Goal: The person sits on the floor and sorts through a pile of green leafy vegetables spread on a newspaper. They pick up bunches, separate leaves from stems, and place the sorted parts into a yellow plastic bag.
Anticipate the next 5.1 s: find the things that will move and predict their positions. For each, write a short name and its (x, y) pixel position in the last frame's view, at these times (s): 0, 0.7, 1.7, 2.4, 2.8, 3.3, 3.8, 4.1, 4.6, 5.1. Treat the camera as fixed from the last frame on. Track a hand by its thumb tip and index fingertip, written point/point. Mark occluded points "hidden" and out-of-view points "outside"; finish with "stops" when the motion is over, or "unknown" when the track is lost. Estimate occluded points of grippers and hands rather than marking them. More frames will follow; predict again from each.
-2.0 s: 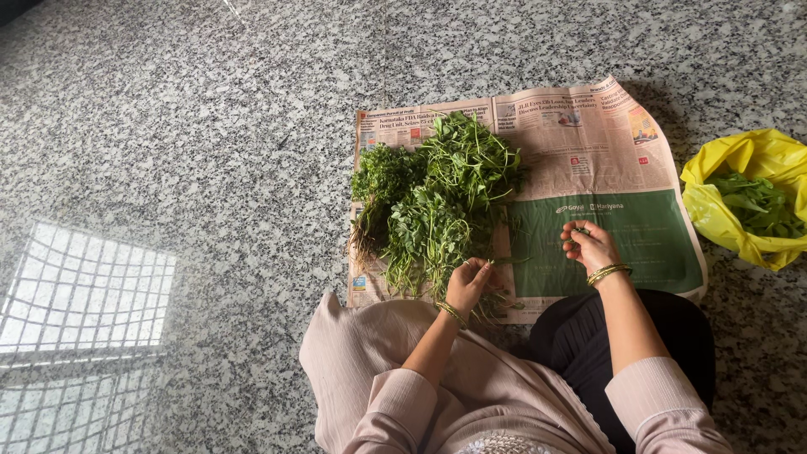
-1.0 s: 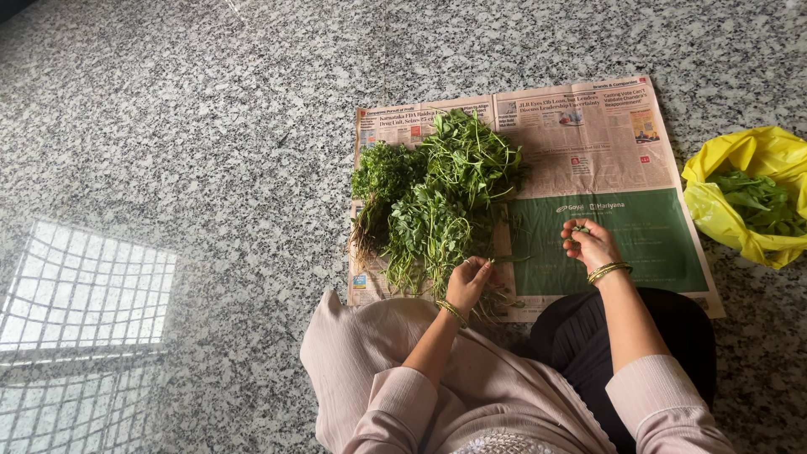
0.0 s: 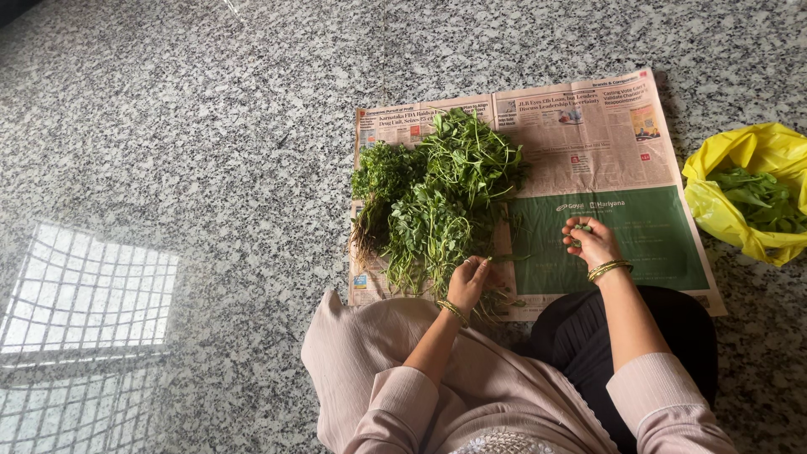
handful of plucked leaves: (581, 231) (581, 232) (628, 224) (605, 239) stops
long fenugreek sprig: hidden hidden hidden hidden hidden (428, 240) (436, 237) (432, 238) (428, 227) (477, 238)
left hand: (486, 262)/(489, 268) (484, 262)/(490, 269) (478, 264)/(484, 270) (437, 189)/(422, 179) (401, 258)/(401, 254) (429, 244)/(425, 243) (433, 241)/(432, 238) (429, 240)/(429, 244) (418, 224)/(421, 223) (476, 253)/(478, 255)
right hand: (573, 231)/(569, 225) (573, 231)/(570, 225) (637, 204)/(628, 207) (610, 216)/(615, 205) (583, 229)/(587, 212) (572, 240)/(580, 228) (502, 264)/(501, 250) (449, 314)/(439, 277) (446, 323)/(435, 283) (483, 251)/(480, 233)

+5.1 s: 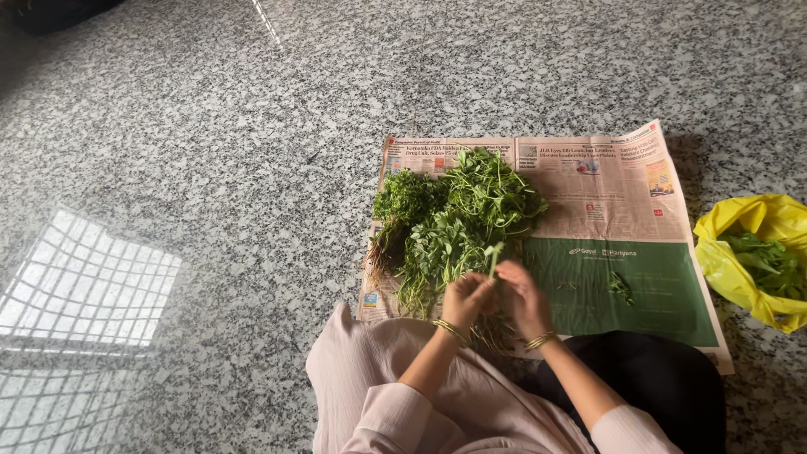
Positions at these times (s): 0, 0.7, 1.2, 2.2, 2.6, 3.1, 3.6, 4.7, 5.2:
long fenugreek sprig: (493, 267) (514, 279) (514, 279) (500, 295) (502, 296) (500, 293) (487, 291) (469, 284) (488, 258)
few plucked leaves: hidden hidden hidden hidden hidden hidden (566, 275) (606, 279) (606, 279)
left hand: (492, 282)/(493, 284) (508, 295)/(502, 299) (508, 293)/(503, 281) (499, 287)/(503, 296) (499, 288)/(502, 296) (498, 287)/(503, 296) (485, 278)/(489, 286) (440, 259)/(451, 256) (461, 267)/(461, 270)
right hand: (498, 280)/(496, 263) (539, 273)/(533, 275) (534, 276)/(529, 277) (508, 299)/(511, 295) (508, 298)/(509, 298) (508, 298)/(509, 310) (553, 270)/(553, 269) (486, 310)/(478, 310) (505, 291)/(497, 294)

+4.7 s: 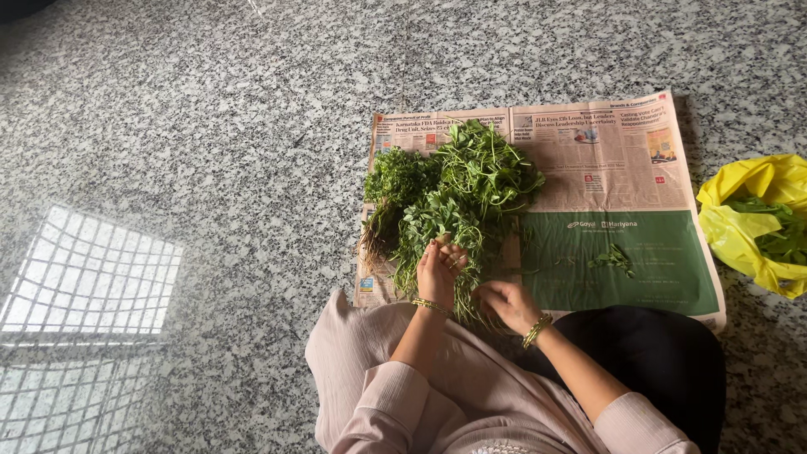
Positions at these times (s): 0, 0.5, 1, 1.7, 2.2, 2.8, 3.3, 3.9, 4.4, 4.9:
long fenugreek sprig: (464, 267) (484, 241) (484, 241) (483, 240) (482, 239) (481, 242) (480, 242) (482, 247) (514, 232) (523, 180)
left hand: (434, 243)/(445, 240) (456, 251)/(456, 253) (455, 249)/(458, 256) (458, 256)/(450, 246) (456, 254)/(457, 250) (460, 256)/(457, 256) (458, 255)/(459, 255) (466, 260)/(457, 249) (458, 254)/(445, 238) (448, 248)/(427, 235)
right hand: (482, 294)/(474, 294) (501, 274)/(493, 277) (503, 275)/(495, 278) (502, 275)/(493, 279) (502, 274)/(493, 278) (501, 276)/(493, 278) (501, 277)/(493, 279) (503, 278)/(496, 280) (519, 273)/(519, 270) (526, 189)/(535, 176)

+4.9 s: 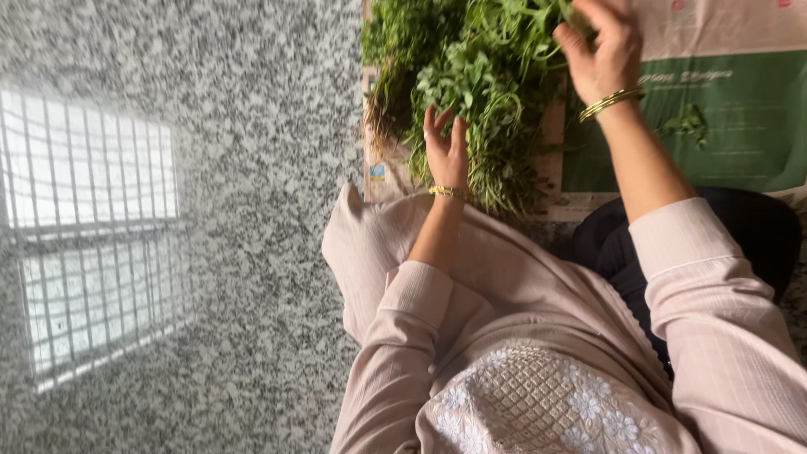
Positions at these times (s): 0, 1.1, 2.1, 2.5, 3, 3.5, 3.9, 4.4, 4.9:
bent fenugreek sprig: hidden (510, 125) (488, 123) (485, 119) (505, 134) (507, 139) (509, 145) (509, 149) (512, 153)
left hand: (457, 121)/(430, 104) (510, 132)/(513, 116) (485, 125)/(488, 120) (483, 122)/(491, 113) (495, 144)/(503, 131) (501, 146)/(507, 133) (496, 146)/(508, 140) (498, 148)/(509, 146) (504, 154)/(514, 152)
right hand: (563, 30)/(579, 8) (529, 133)/(519, 121) (483, 214)/(481, 185) (483, 215)/(476, 183) (483, 206)/(476, 174) (504, 182)/(501, 154) (548, 171)/(542, 155) (542, 174)/(535, 163) (533, 178)/(525, 169)

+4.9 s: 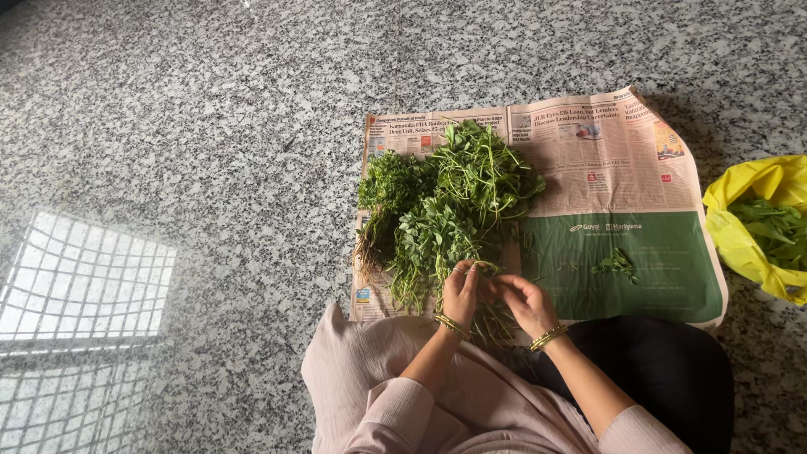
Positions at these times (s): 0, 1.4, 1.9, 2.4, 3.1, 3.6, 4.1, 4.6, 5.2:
bent fenugreek sprig: (482, 266) (481, 264) (477, 267) (479, 270) (491, 272) (492, 281) (487, 286) (489, 282) (474, 272)
left hand: (474, 266)/(483, 266) (471, 259)/(480, 252) (464, 259)/(479, 253) (471, 264)/(485, 264) (476, 268)/(487, 270) (497, 281)/(496, 288) (488, 283)/(491, 293) (486, 281)/(491, 289) (468, 261)/(474, 275)
right hand: (501, 289)/(495, 281) (508, 277)/(499, 271) (514, 268)/(508, 260) (512, 274)/(505, 259) (517, 279)/(506, 281) (507, 283)/(505, 277) (502, 287)/(499, 282) (498, 287)/(491, 289) (574, 253)/(569, 246)

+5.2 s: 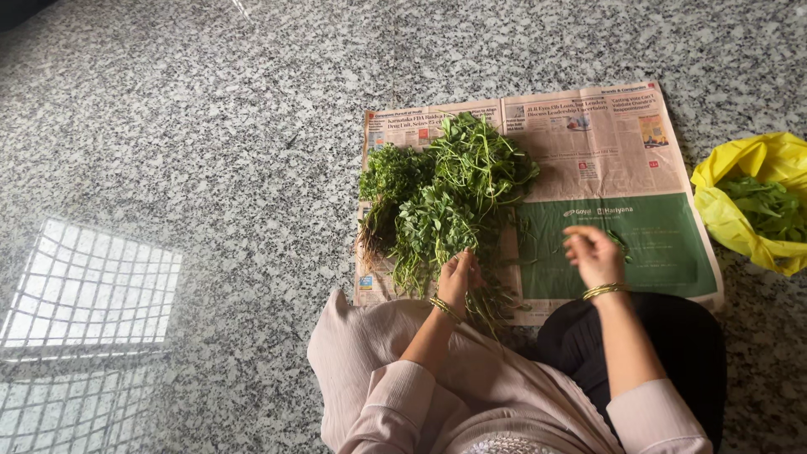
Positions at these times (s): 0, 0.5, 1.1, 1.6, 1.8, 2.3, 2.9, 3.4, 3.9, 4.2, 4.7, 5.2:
bent fenugreek sprig: (473, 261) (469, 263) (467, 259) (465, 267) (469, 269) (492, 241) (489, 242) (513, 223) hidden hidden hidden hidden
few plucked leaves: (580, 245) (605, 240) (588, 240) (573, 241) stops
left hand: (466, 250)/(473, 265) (463, 250)/(469, 263) (458, 247)/(467, 254) (445, 246)/(454, 249) (448, 247)/(457, 245) (454, 246)/(465, 238) (462, 249)/(471, 244) (450, 246)/(457, 240) (408, 235)/(413, 233) (417, 237)/(424, 237) (448, 257)/(446, 255) (454, 253)/(451, 256)
right hand: (573, 237)/(567, 231) (596, 231)/(594, 226) (568, 243)/(561, 228) (477, 297)/(473, 288) (486, 289)/(479, 281) (499, 268)/(491, 264) (505, 269)/(499, 263) (522, 248)/(522, 240) unknown

